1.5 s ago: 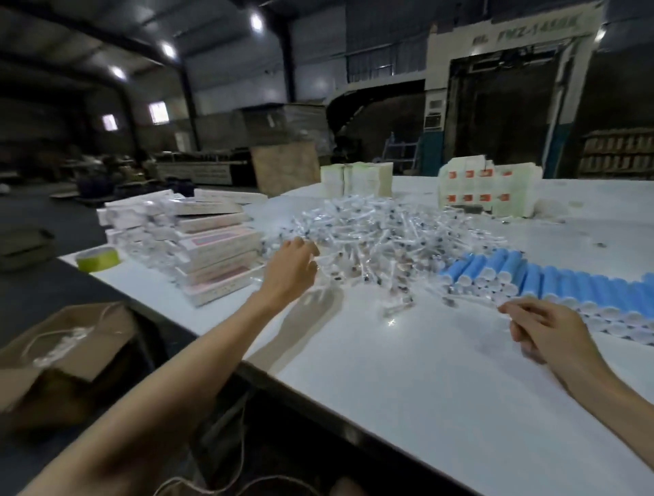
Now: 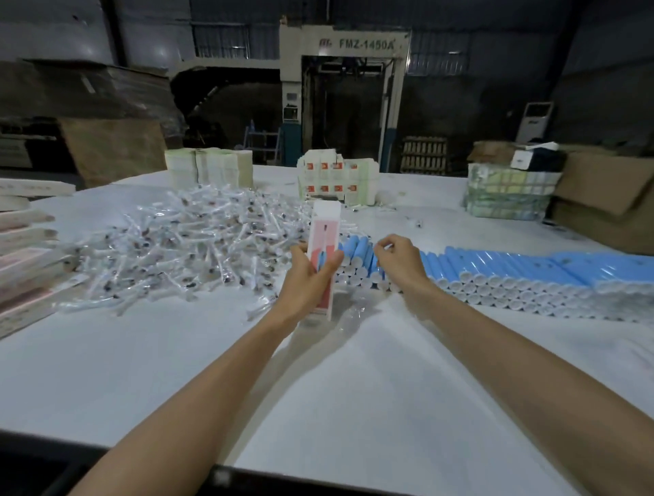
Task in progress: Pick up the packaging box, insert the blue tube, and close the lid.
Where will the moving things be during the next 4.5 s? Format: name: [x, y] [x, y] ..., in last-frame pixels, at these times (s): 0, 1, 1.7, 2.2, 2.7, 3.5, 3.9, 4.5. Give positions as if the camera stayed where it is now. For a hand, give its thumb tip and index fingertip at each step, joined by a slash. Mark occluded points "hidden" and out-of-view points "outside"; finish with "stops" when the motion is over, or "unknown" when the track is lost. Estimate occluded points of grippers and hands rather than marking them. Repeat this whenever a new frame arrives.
pink and white packaging box: [323, 260] [321, 259] [342, 271] [362, 289] [364, 280] [222, 233] [248, 232] [377, 275]
blue tube: hidden [352, 255] [412, 187] [392, 190] [379, 210] hidden hidden hidden
wrapped white brush head: hidden hidden hidden hidden [262, 310] [247, 305] [293, 272] [411, 172]
left hand: [341, 248]/[319, 250] [336, 255]/[293, 198] [348, 262]/[320, 218] [370, 273]/[347, 230] [371, 271]/[346, 226] [223, 211]/[190, 187] [244, 212]/[206, 195] [379, 255]/[353, 222]
right hand: [378, 245]/[375, 247] [347, 256]/[359, 259] [405, 183]/[406, 188] [382, 190]/[393, 183] [360, 214]/[379, 231] [262, 308]/[247, 300] [305, 278]/[305, 281] [411, 173]/[420, 151]

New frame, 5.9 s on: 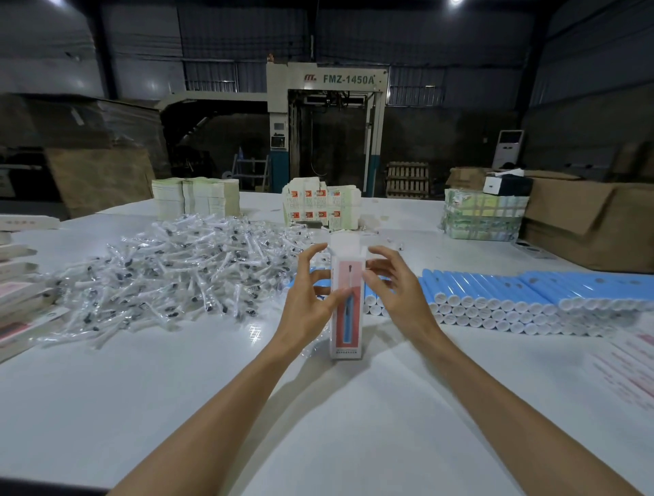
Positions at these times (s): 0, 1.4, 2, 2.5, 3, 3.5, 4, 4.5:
pink and white packaging box: [347, 304] [366, 326] [366, 329] [367, 327] [365, 327] [368, 333] [353, 289] [444, 324]
left hand: [353, 282]/[325, 245] [369, 292]/[362, 262] [371, 298]/[356, 264] [373, 297]/[359, 253] [370, 294]/[359, 258] [367, 295]/[359, 268] [348, 282]/[323, 266] [364, 306]/[364, 298]
right hand: [364, 272]/[368, 252] [383, 247]/[370, 244] [378, 271]/[370, 266] [381, 262]/[369, 259] [379, 267]/[369, 264] [378, 271]/[372, 274] [347, 301]/[364, 271] [451, 340]/[452, 308]

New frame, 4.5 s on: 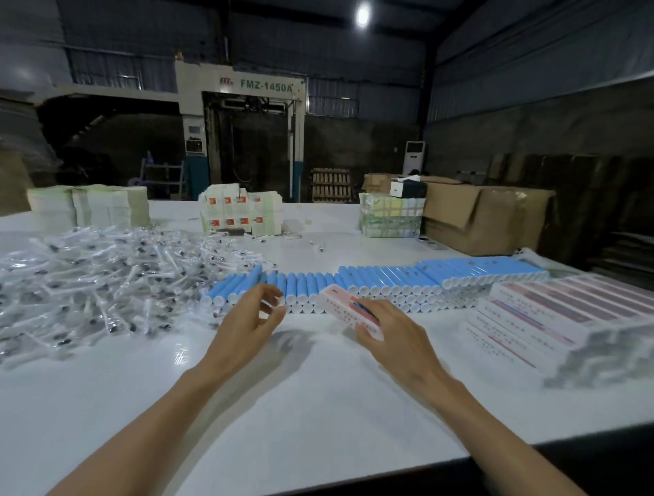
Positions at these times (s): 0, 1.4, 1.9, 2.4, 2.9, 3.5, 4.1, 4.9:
pink and white packaging box: [353, 311] [542, 305] hidden hidden hidden hidden hidden hidden
pink and white packaging box: hidden hidden outside outside outside [201, 292] [157, 290] [272, 295]
blue tube: hidden hidden hidden hidden hidden hidden [255, 288] [338, 250]
left hand: [281, 304]/[282, 296] [278, 317]/[290, 313] [184, 307]/[193, 299] outside outside [222, 269]/[212, 272] [200, 272]/[177, 272] [288, 280]/[254, 246]
right hand: [358, 323]/[359, 295] [533, 314]/[541, 299] [334, 331]/[324, 321] [327, 337]/[317, 336] [325, 345]/[313, 341] [276, 279]/[273, 281] [250, 275]/[255, 276] [344, 242]/[331, 248]

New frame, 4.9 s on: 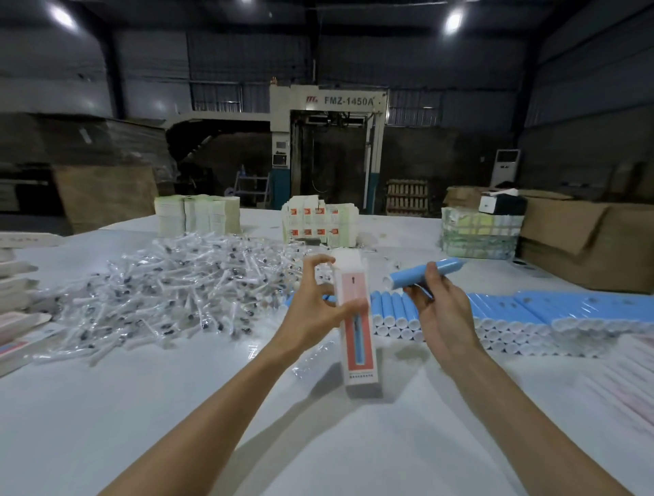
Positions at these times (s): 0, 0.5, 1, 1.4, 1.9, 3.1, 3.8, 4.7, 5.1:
pink and white packaging box: [356, 322] [376, 348] [369, 342] [362, 342] [273, 302] [233, 309] [384, 333] [370, 334] [369, 332]
blue tube: [423, 273] [407, 258] [405, 258] [394, 271] hidden hidden hidden hidden hidden
wrapped white brush head: hidden hidden hidden hidden hidden [347, 288] [406, 250] hidden hidden
left hand: [366, 301]/[334, 262] [391, 326]/[362, 292] [388, 322]/[360, 281] [386, 319]/[358, 280] [294, 275]/[271, 245] [242, 280]/[215, 262] [389, 308]/[364, 278] [375, 302]/[349, 270] [369, 297]/[349, 265]
right hand: [431, 266]/[414, 270] [399, 250]/[398, 257] [389, 265]/[394, 274] [379, 267]/[397, 269] [354, 267]/[350, 261] [349, 285]/[354, 278] [415, 239]/[428, 230] [389, 275]/[386, 256] [378, 292]/[378, 271]

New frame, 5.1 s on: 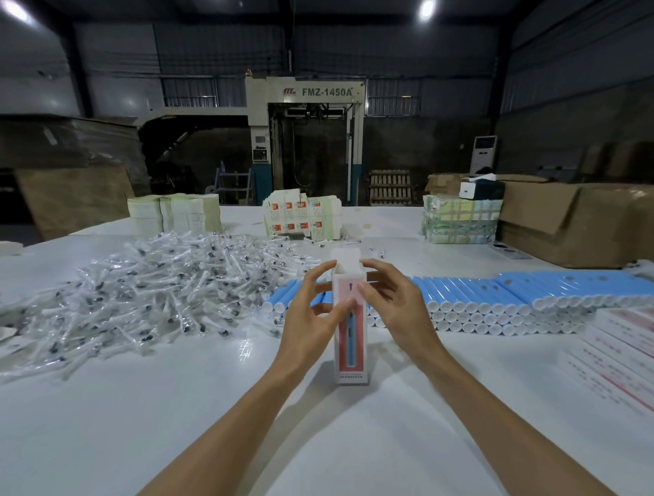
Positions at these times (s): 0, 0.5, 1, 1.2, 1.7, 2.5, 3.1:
pink and white packaging box: [350, 325] [347, 343] [357, 357] [356, 359] [353, 352] [348, 347] [348, 348]
left hand: [352, 289]/[330, 257] [349, 299]/[339, 278] [367, 308]/[359, 283] [369, 311]/[359, 285] [368, 306]/[353, 279] [360, 301]/[342, 267] [354, 301]/[345, 274]
right hand: [361, 283]/[360, 262] [359, 288]/[353, 281] [373, 278]/[365, 272] [373, 286]/[366, 279] [373, 274]/[368, 273] [368, 282]/[362, 280] [363, 289]/[359, 284]

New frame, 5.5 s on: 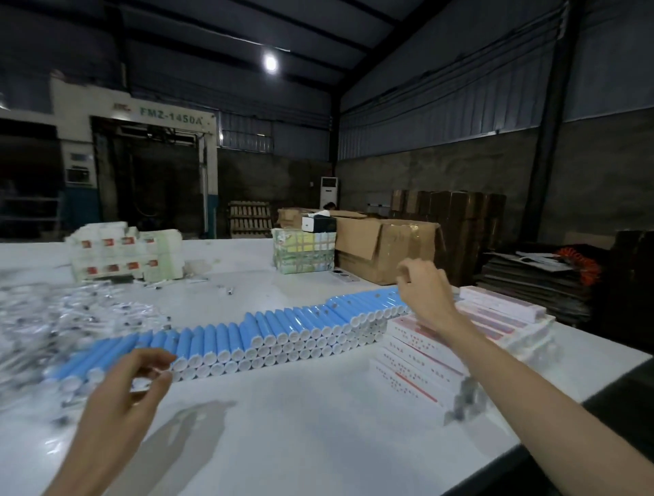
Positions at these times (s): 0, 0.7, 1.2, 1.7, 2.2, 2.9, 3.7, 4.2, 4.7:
pink and white packaging box: hidden hidden outside outside [91, 370] [114, 379] [117, 384] [145, 405] [153, 413]
blue tube: hidden hidden hidden hidden hidden [242, 323] [231, 330] [165, 263] [186, 287]

